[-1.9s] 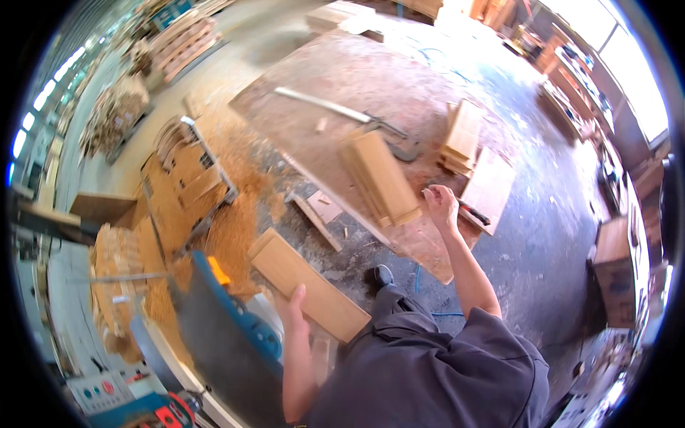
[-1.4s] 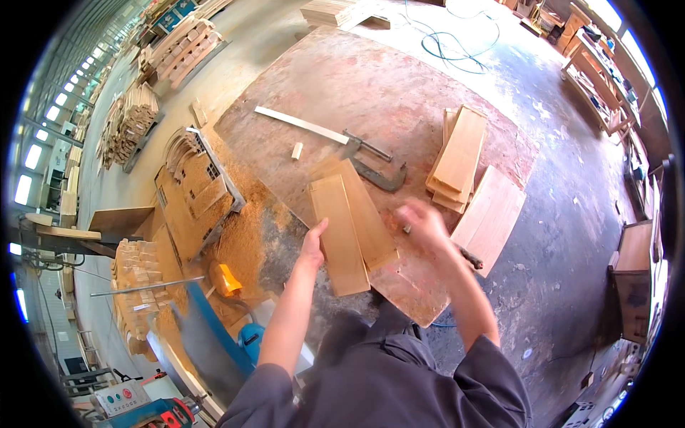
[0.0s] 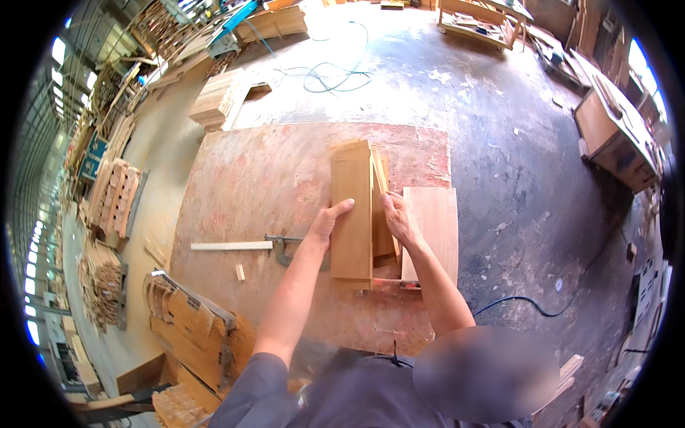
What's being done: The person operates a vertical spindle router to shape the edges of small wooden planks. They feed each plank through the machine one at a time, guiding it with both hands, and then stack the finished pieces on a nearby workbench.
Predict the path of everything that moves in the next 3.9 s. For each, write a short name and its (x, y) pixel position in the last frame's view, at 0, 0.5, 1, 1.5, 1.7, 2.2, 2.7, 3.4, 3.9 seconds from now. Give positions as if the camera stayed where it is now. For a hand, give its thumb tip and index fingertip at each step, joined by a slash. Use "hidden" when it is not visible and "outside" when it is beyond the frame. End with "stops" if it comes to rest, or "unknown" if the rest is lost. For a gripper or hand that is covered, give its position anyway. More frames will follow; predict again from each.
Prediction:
stack of short wooden planks: (359, 214) (346, 215) (322, 226) (391, 278) (479, 288) (574, 302) (606, 253) (639, 208) (647, 187)
flat wooden plank with tenons: (351, 216) (324, 222) hidden hidden hidden hidden (594, 250) (633, 198) (642, 180)
left hand: (351, 202)/(353, 196) (320, 205)/(330, 207) (272, 246)/(298, 232) (393, 270)/(407, 252) (503, 282)/(500, 266) (579, 300)/(571, 288) (598, 238)/(596, 244) (636, 190)/(634, 200) (645, 172)/(644, 180)
right hand: (383, 196)/(377, 197) (365, 205)/(373, 216) (342, 228)/(360, 214) (413, 305)/(429, 273) (476, 323)/(491, 294) (568, 326)/(576, 310) (610, 270)/(612, 268) (642, 219)/(642, 222) (649, 196)/(649, 199)

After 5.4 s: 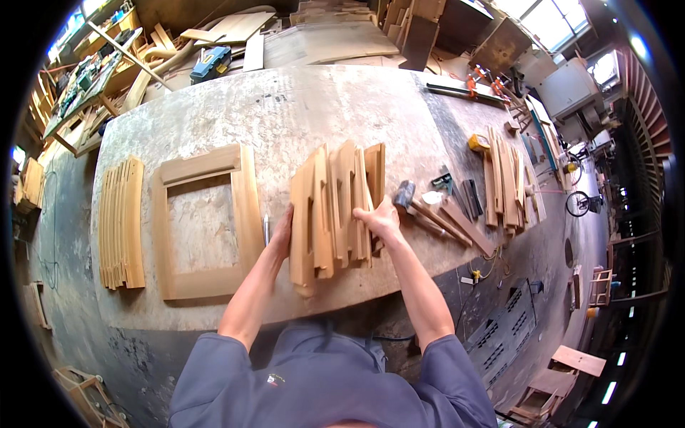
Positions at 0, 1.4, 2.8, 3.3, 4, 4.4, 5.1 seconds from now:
stack of short wooden planks: (337, 212) (326, 142) stops
left hand: (289, 201)/(308, 206) (289, 182)/(289, 176) (292, 185)/(289, 181) (310, 354)/(309, 357) unknown
right hand: (356, 213)/(379, 202) (383, 205)/(390, 195) (405, 366)/(404, 364) (412, 349)/(411, 346) (411, 359)/(410, 357) (402, 362)/(400, 361) (406, 360)/(403, 358)

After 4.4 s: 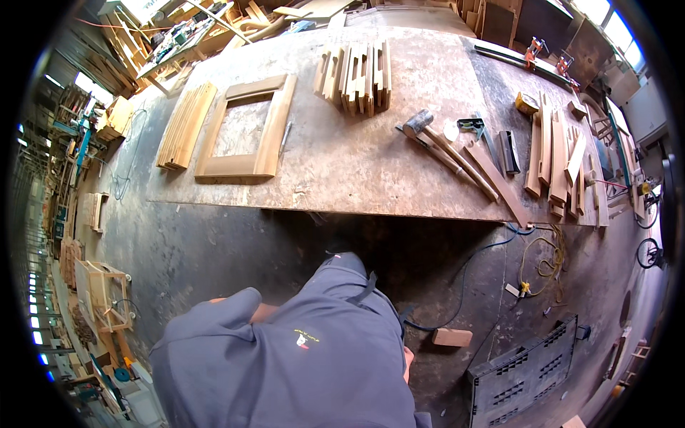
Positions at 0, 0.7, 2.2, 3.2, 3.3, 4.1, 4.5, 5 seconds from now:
right hand: (398, 344)/(398, 343) (401, 340)/(400, 338) (401, 338)/(401, 336) (397, 338)/(395, 337) (396, 338)/(395, 337) (395, 330)/(393, 330) (398, 328)/(397, 328) (399, 323)/(398, 324)

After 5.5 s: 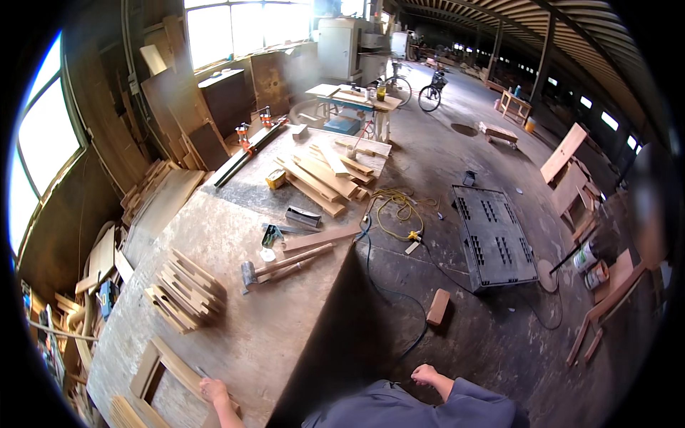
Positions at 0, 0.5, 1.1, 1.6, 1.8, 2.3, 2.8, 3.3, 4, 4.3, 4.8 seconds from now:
flat wooden plank with tenons: (165, 314) (165, 314) (165, 314) (165, 314) (165, 314) (165, 314) (170, 315) (191, 373) (191, 387) (192, 386) (181, 388)
silver-white marker pen: (204, 374) (215, 371) (274, 356) (264, 333) (256, 333) stops
left hand: (214, 382)/(208, 383) (215, 383)/(214, 383) (290, 375)/(295, 379) outside outside (153, 411)/(155, 418) (150, 407)/(150, 413) (150, 375)/(151, 369) (168, 388)/(168, 380) (170, 388)/(169, 383) (169, 394)/(170, 392)
right hand: (410, 377)/(410, 379) (371, 366)/(371, 361) (291, 368)/(284, 368) (275, 338)/(267, 329) (242, 367)/(237, 357) (197, 335)/(186, 321) (193, 322)/(186, 308) (218, 375)/(220, 369) (240, 385)/(240, 379) (253, 386)/(243, 380) (234, 381)/(216, 379)

